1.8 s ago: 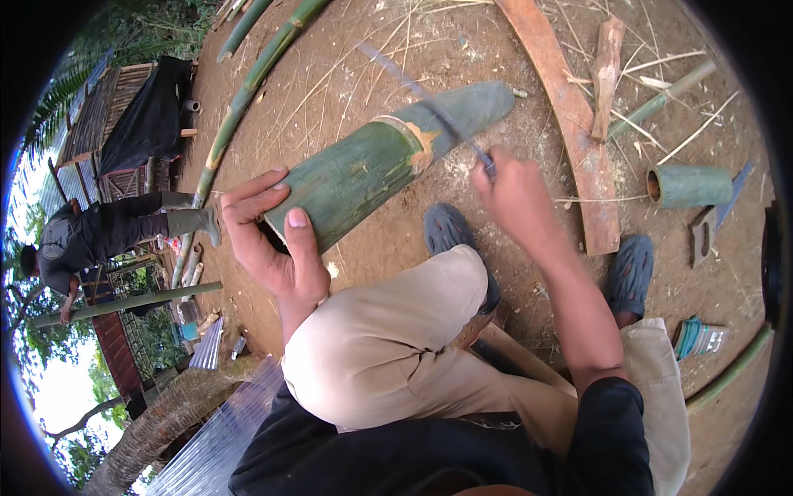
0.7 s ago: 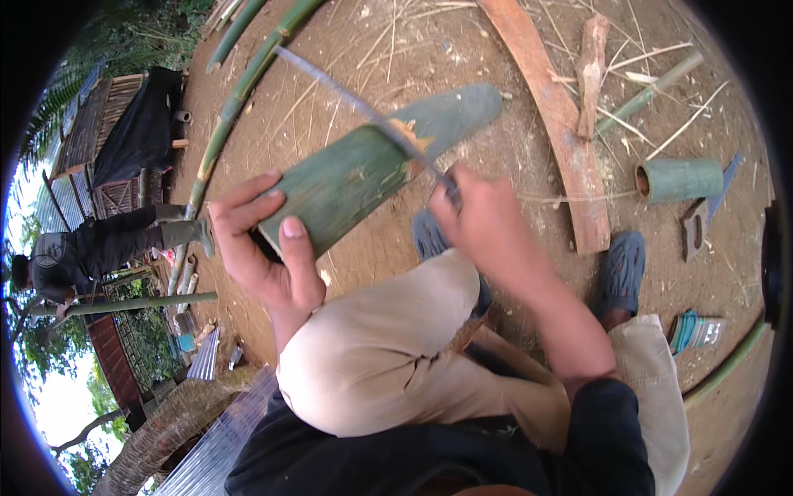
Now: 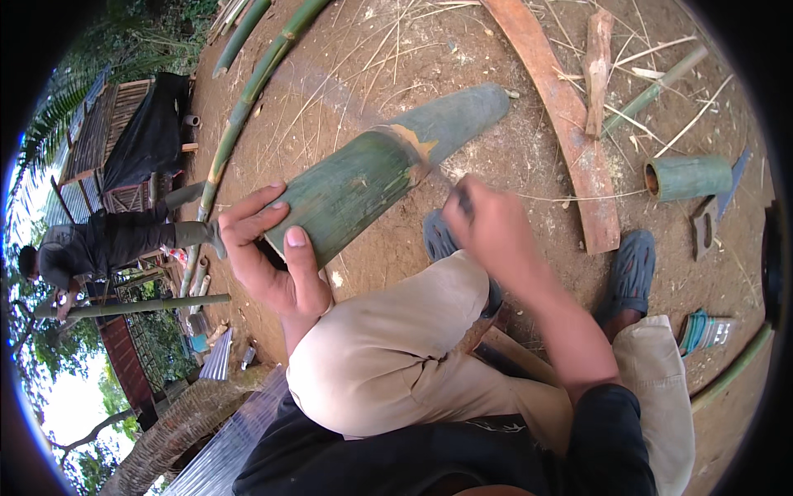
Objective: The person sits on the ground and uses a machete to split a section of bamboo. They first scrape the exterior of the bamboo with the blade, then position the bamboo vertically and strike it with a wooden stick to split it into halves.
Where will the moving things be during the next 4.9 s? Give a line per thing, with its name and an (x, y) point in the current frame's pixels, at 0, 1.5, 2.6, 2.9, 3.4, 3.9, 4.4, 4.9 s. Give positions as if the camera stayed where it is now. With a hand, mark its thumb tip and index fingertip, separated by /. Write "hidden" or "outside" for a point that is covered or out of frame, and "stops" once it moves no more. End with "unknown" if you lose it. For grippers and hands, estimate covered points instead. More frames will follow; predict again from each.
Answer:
long green bamboo section: (392, 159) (371, 159) (367, 152) (363, 152) (373, 150) (377, 144) (376, 146) (357, 153)
machete: (390, 139) (468, 127) (393, 135) (432, 117) (389, 153) (352, 185) (358, 180) (371, 144)
left hand: (295, 228)/(279, 212) (270, 211)/(261, 198) (261, 209)/(255, 187) (262, 210)/(254, 190) (290, 222)/(266, 188) (295, 225)/(264, 192) (284, 220)/(260, 190) (237, 200)/(253, 180)
right hand: (447, 211)/(463, 208) (491, 182)/(504, 190) (431, 205)/(450, 195) (454, 185)/(467, 185) (442, 205)/(460, 196) (435, 221)/(447, 215) (428, 224)/(440, 217) (424, 210)/(435, 208)

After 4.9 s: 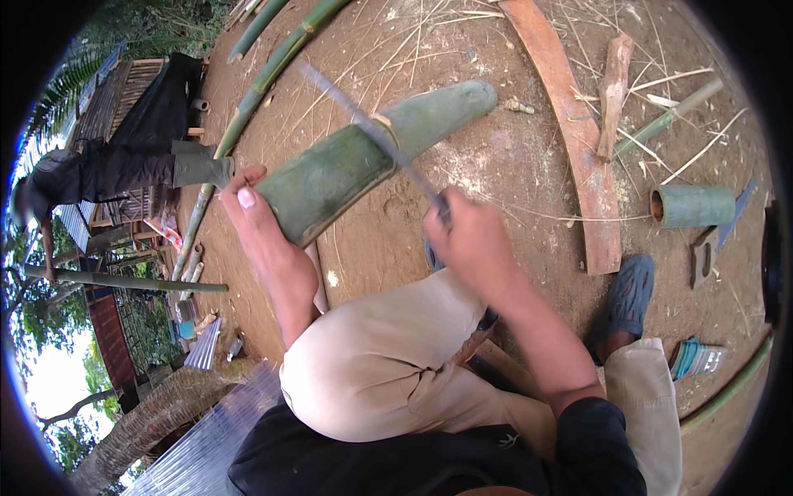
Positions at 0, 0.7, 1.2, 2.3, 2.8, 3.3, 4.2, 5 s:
long green bamboo section: (372, 149) (380, 146) (352, 152) (366, 151) (376, 151) (366, 155) (383, 148) (356, 150)
machete: (384, 143) (367, 171) (382, 149) (376, 159) (377, 157) (365, 164) (380, 157) (351, 194)
left hand: (243, 186)/(260, 167) (328, 214)/(268, 164) (319, 175)/(266, 173) (255, 193)/(255, 186) (251, 216)/(237, 202) (278, 239)/(255, 207) (304, 252)/(273, 220) (248, 205)/(240, 197)
right hand: (432, 214)/(444, 213) (427, 229)/(442, 227) (428, 215)/(438, 213) (430, 205)/(441, 197) (423, 214)/(440, 206) (431, 210)/(446, 205) (446, 210)/(460, 202) (420, 245)/(439, 235)

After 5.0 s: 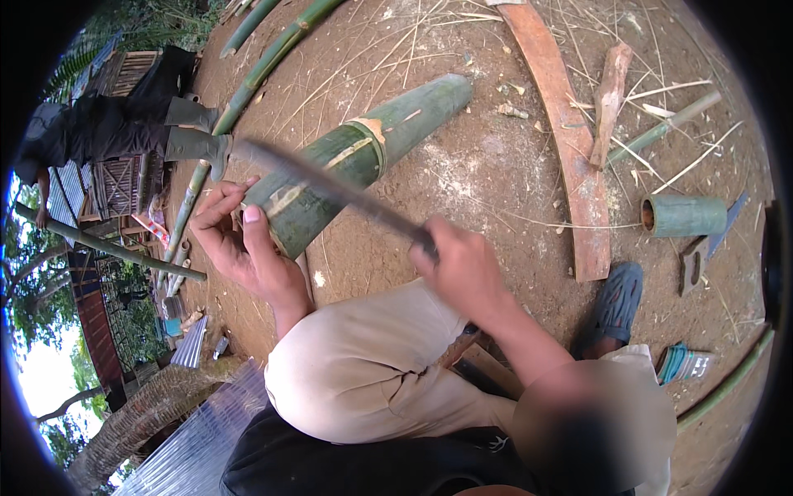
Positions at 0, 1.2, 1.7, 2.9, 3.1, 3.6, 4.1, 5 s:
long green bamboo section: (357, 151) (341, 151) (340, 160) (358, 152) (363, 147) (345, 143) (355, 138) (349, 144)
machete: (347, 195) (332, 169) (430, 115) (366, 162) (442, 114) (374, 130) (387, 144) (371, 133)
left hand: (247, 204)/(237, 196) (242, 201)/(221, 204) (266, 192)/(233, 189) (298, 217)/(254, 210) (287, 200)/(246, 193) (294, 195)/(237, 171) (313, 203)/(245, 167) (280, 186)/(257, 181)
right hand: (415, 246)/(433, 236) (397, 214)/(415, 203) (458, 163)/(471, 169) (428, 204)/(440, 201) (461, 173)/(473, 178) (415, 199)/(432, 195) (426, 198)/(442, 199) (409, 205)/(421, 201)

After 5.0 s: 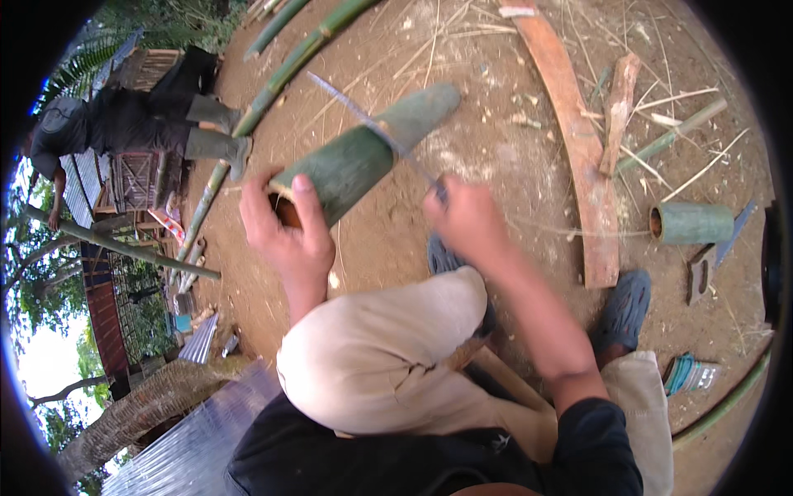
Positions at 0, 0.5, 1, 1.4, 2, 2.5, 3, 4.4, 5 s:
long green bamboo section: (369, 146) (364, 149) (370, 149) (373, 150) (384, 195) (382, 206) (378, 206) (377, 205) (377, 199)
machete: (389, 139) (398, 147) (369, 164) (377, 153) (374, 231) (393, 200) (384, 214) (400, 184) (418, 155)
left hand: (304, 182)/(283, 176) (278, 189)/(279, 184) (296, 203)/(286, 185) (308, 220)/(287, 185) (386, 283)/(342, 268) (370, 288)/(341, 274) (387, 281)/(342, 267) (376, 284)/(342, 271) (360, 279)/(337, 266)
right hand: (423, 208)/(435, 205) (431, 209)/(441, 209) (427, 207)/(440, 206) (425, 205)/(440, 204) (457, 249)/(417, 214) (484, 220)/(436, 206) (469, 226)/(415, 218) (473, 214)/(426, 197) (483, 204)/(439, 180)

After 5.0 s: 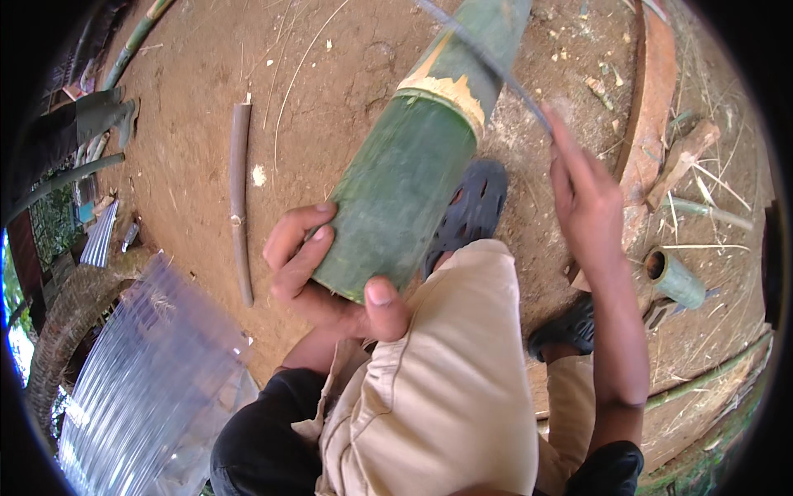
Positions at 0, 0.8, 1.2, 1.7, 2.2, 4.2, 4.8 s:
long green bamboo section: (434, 124) (400, 95) (391, 99) (399, 97) (405, 99) (381, 92) (382, 83)
machete: (496, 68) (393, 86) (343, 210) (356, 170) (358, 169) (373, 129) (429, 55)
left hand: (371, 284)/(313, 232) (311, 234)/(251, 212) (309, 242)/(260, 218) (322, 235)/(260, 213) (339, 238)/(269, 218) (291, 226)/(249, 198) (288, 215)/(237, 202)
right hand: (550, 184)/(526, 130) (498, 202)/(450, 157) (481, 193)/(435, 144) (496, 199)/(452, 159) (498, 201)/(461, 160) (490, 160)/(470, 120) (487, 148)/(476, 110)

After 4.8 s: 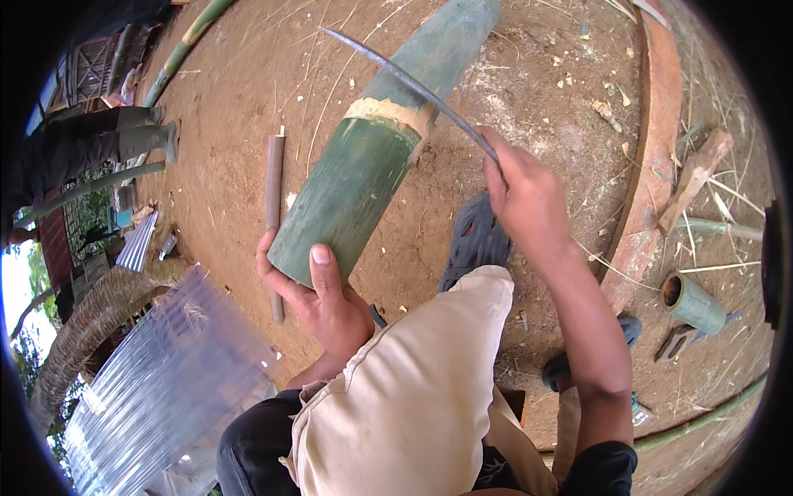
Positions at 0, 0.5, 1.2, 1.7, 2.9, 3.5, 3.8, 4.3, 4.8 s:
long green bamboo section: (384, 131) (372, 137) (415, 149) (436, 144) (427, 141) (266, 93) (366, 243) hidden hidden
machete: (431, 99) (414, 111) (411, 142) (412, 164) (593, 120) (572, 207) (569, 223) stops
left hand: (305, 246)/(266, 232) (297, 239)/(275, 229) (401, 270)/(322, 257) (411, 286)/(370, 285) (407, 275)/(346, 264) (165, 121)/(146, 92) unknown
right hand: (486, 184)/(472, 150) (484, 172)/(472, 147) (501, 214)/(482, 179) (517, 233)/(506, 204) (607, 175)/(607, 181) (572, 240)/(597, 211) (572, 280)/(655, 173) (670, 171)/(720, 112) (690, 270)/(692, 266)

